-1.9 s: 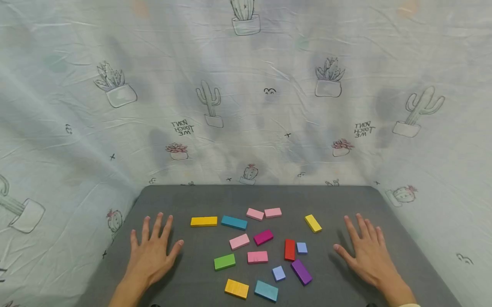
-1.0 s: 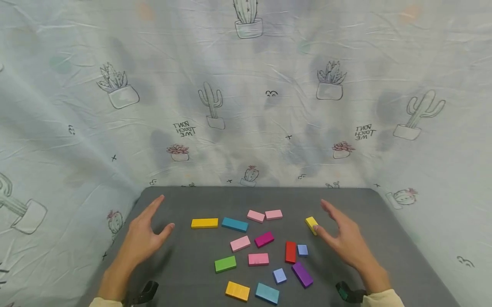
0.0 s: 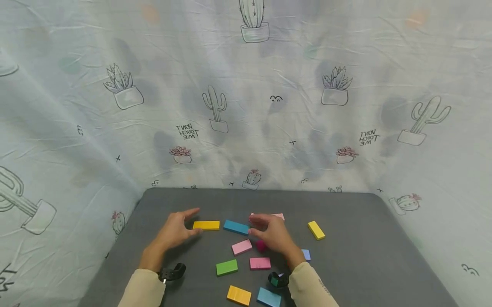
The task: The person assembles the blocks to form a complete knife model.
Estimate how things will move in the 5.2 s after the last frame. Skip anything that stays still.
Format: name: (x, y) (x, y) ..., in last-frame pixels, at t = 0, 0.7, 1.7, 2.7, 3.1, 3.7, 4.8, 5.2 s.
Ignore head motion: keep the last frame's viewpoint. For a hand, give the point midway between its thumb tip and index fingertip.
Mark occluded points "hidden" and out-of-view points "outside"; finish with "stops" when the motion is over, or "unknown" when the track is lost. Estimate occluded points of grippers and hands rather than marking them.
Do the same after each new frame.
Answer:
long yellow block: (206, 225) (207, 225) (201, 226) (201, 229) (202, 229) (203, 231) (208, 232) (214, 231)
left hand: (196, 222) (198, 227) (192, 227) (192, 231) (194, 231) (195, 233) (207, 234) (213, 234)
right hand: (247, 227) (241, 229) (237, 228) (234, 231) (233, 230) (233, 232) (243, 228) (262, 226)

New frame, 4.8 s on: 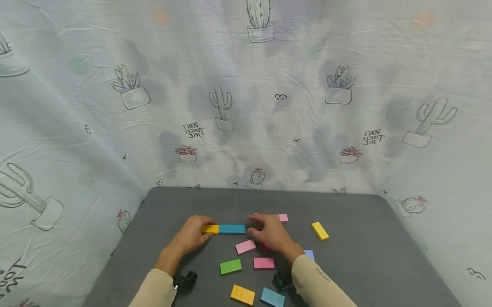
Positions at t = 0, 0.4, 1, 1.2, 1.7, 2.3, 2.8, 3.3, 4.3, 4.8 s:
light pink block: (259, 216) (259, 216) (259, 216) (261, 219) (262, 219) (271, 222) (275, 222) (263, 225) (254, 228) (254, 228)
left hand: (210, 232) (216, 231) (219, 231) stops
right hand: (246, 226) (264, 225) (269, 224) (266, 223) (263, 222) (274, 224) (279, 224) (266, 227) (256, 229) (258, 227)

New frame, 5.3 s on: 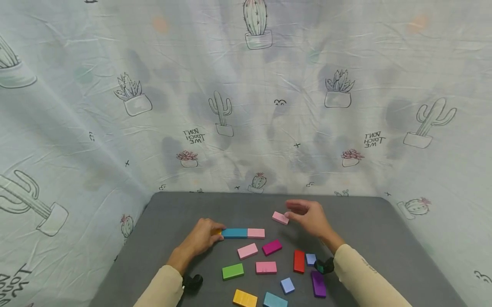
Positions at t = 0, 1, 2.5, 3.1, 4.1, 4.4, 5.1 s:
light pink block: (281, 217) (281, 218) (275, 230) (273, 234) stops
right hand: (283, 211) (285, 217) (280, 230) (276, 236) (274, 236) (275, 236) (315, 213)

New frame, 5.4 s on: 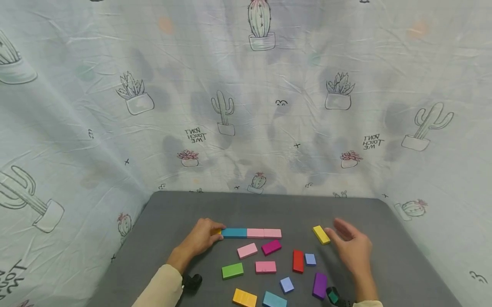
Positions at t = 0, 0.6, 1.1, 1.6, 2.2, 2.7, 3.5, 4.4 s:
short yellow block: (321, 235) (321, 233) (322, 234) (324, 236) (318, 220) (298, 227) (290, 233) (290, 233)
right hand: (329, 224) (329, 235) (326, 237) (330, 238) (323, 222) (304, 227) (294, 235) (292, 232)

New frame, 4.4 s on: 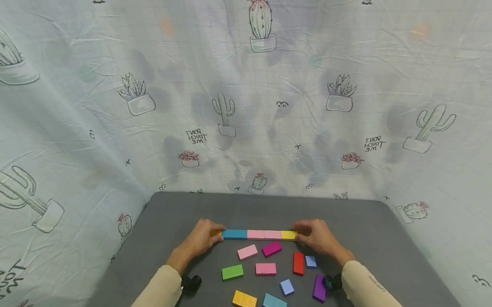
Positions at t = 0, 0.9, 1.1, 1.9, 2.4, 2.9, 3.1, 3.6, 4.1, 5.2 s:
magenta block: (272, 249) (272, 249) (271, 249) (270, 253) (269, 251) (266, 242) (264, 243) stops
right hand: (292, 234) (276, 244) (274, 247) (272, 252) (271, 251) (268, 243) (266, 243) (264, 244) stops

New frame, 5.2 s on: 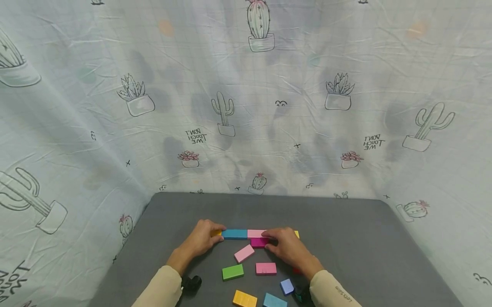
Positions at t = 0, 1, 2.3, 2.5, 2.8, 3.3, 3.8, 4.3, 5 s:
light pink block: (244, 253) (244, 253) (242, 253) (240, 251) (243, 243) stops
right hand: (260, 244) (252, 247) (240, 253) (240, 249) (245, 240) (244, 237) (241, 242) stops

